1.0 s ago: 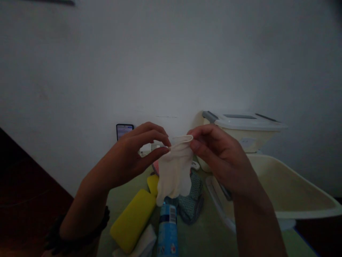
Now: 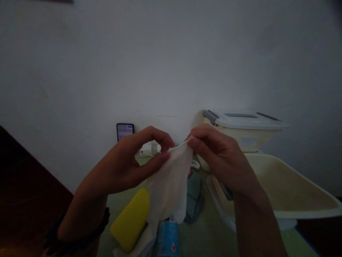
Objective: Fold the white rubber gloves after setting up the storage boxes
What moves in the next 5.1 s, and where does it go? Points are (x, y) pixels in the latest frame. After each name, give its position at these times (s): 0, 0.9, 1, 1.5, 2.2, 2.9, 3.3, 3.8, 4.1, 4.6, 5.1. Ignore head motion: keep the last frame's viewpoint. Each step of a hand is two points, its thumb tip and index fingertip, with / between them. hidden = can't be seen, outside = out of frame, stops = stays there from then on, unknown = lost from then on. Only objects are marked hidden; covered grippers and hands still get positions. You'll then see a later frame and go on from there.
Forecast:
white rubber gloves: (169, 184) (173, 174) (176, 171) (175, 171) (168, 164) (170, 172) (174, 171) (177, 167) (178, 167) (178, 169) (177, 166)
left hand: (166, 156)/(171, 150) (162, 140)/(160, 131) (163, 143)/(159, 132) (162, 142)/(160, 139) (159, 131)/(155, 131) (166, 145)/(167, 129) (166, 140)/(163, 138) (164, 134)/(160, 137) (165, 133)/(161, 136) (166, 136)/(163, 140) (164, 133)/(163, 135)
right hand: (188, 142)/(187, 146) (191, 138)/(197, 138) (192, 136)/(200, 135) (192, 138)/(191, 122) (188, 148)/(184, 126) (179, 140)/(182, 141) (186, 142)/(191, 137) (197, 128)/(195, 134) (197, 126)/(195, 133) (194, 130)/(193, 136) (194, 127)/(194, 132)

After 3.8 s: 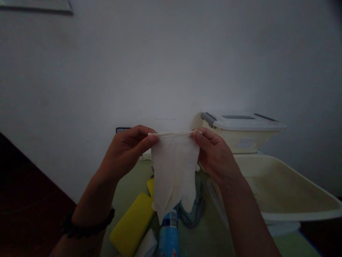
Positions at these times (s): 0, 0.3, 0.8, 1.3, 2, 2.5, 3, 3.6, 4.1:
right hand: (193, 132)/(191, 137) (193, 130)/(192, 136) (191, 133)/(191, 139) (191, 131)/(191, 136) (191, 132)/(196, 141) (190, 130)/(199, 144) (190, 126)/(190, 137) (184, 134)/(192, 137) (186, 132)/(196, 136)

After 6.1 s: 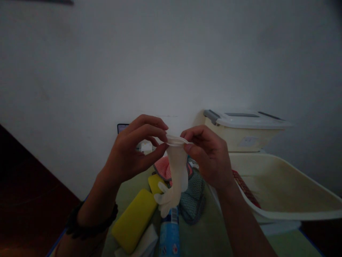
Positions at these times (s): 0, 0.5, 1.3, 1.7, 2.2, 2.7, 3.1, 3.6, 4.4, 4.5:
white rubber gloves: (178, 174) (181, 177) (182, 179) (182, 180) (179, 180) (175, 173) (166, 172) (168, 171) (168, 159) (170, 156)
left hand: (167, 146)/(167, 145) (166, 147)/(165, 146) (164, 149)/(165, 148) (160, 151)/(165, 150) (159, 152)/(165, 151) (156, 151)/(158, 148) (151, 150)/(154, 148) (153, 152)/(158, 147) (151, 139)/(153, 133) (146, 137)/(150, 130)
right hand: (184, 144)/(185, 144) (184, 146)/(184, 145) (181, 146)/(183, 143) (180, 146)/(182, 144) (177, 150)/(177, 147) (176, 147)/(171, 137) (171, 161)/(169, 151) (174, 152)/(170, 148) (178, 144)/(181, 138) (183, 140)/(190, 129)

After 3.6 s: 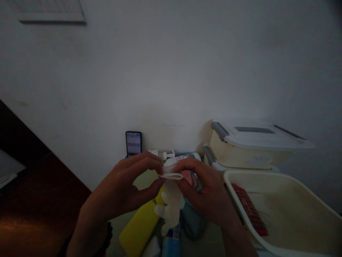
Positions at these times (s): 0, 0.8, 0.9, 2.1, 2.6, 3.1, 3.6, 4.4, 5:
white rubber gloves: (172, 200) (173, 189) (175, 186) (169, 189) (170, 190) (168, 193) (171, 192) (172, 187) (173, 185)
left hand: (159, 177)/(163, 175) (157, 164)/(159, 160) (153, 162)/(156, 158) (151, 164)/(151, 163) (148, 166)/(150, 167) (151, 168)/(154, 170) (154, 170)/(154, 173) (155, 161)/(154, 159) (157, 159)/(156, 157)
right hand: (179, 177)/(175, 174) (183, 171)/(187, 165) (188, 166)/(196, 156) (198, 175)/(201, 173) (195, 174)/(198, 174) (190, 180)/(191, 176) (194, 174)/(199, 177) (198, 166)/(202, 161) (197, 164)/(201, 163)

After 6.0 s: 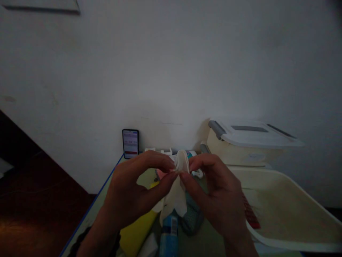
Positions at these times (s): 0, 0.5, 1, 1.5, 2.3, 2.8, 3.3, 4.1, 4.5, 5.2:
white rubber gloves: (176, 191) (174, 194) (175, 193) (176, 193) (173, 199) (173, 202) (175, 201) (171, 197) (171, 195) (174, 198)
left hand: (171, 172)/(173, 171) (171, 173)/(176, 173) (172, 177)/(188, 176) (166, 180)/(184, 177) (158, 178)/(162, 180) (161, 176)/(166, 177) (165, 186)/(170, 178) (171, 175)/(173, 171) (170, 171)/(169, 168) (175, 173)/(174, 163)
right hand: (182, 175)/(190, 173) (182, 177)/(184, 172) (183, 176)/(185, 173) (182, 177)/(184, 173) (186, 185)/(185, 185) (183, 187)/(182, 185) (185, 181)/(186, 177) (183, 178)/(187, 171) (185, 174)/(187, 172) (179, 173)/(179, 167)

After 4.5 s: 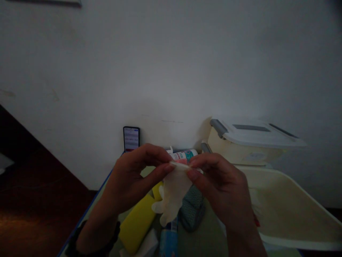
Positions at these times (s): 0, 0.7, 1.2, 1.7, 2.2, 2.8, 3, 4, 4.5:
white rubber gloves: (174, 191) (177, 194) (182, 180) (192, 171) (198, 176) (196, 168) (195, 168) (196, 174) (195, 173)
left hand: (173, 168)/(172, 165) (178, 170)/(177, 160) (191, 187)/(189, 179) (192, 195)/(190, 192) (179, 210)/(185, 201) (161, 200)/(162, 199) (160, 200)/(161, 199) (183, 194)/(191, 170) (188, 200)/(192, 185)
right hand: (188, 171)/(189, 169) (182, 170)/(181, 164) (193, 158)/(196, 154) (214, 145)/(216, 144) (232, 140)/(233, 141) (236, 140)/(237, 141) (234, 140)/(235, 141) (202, 152)/(203, 149) (211, 146)/(213, 146)

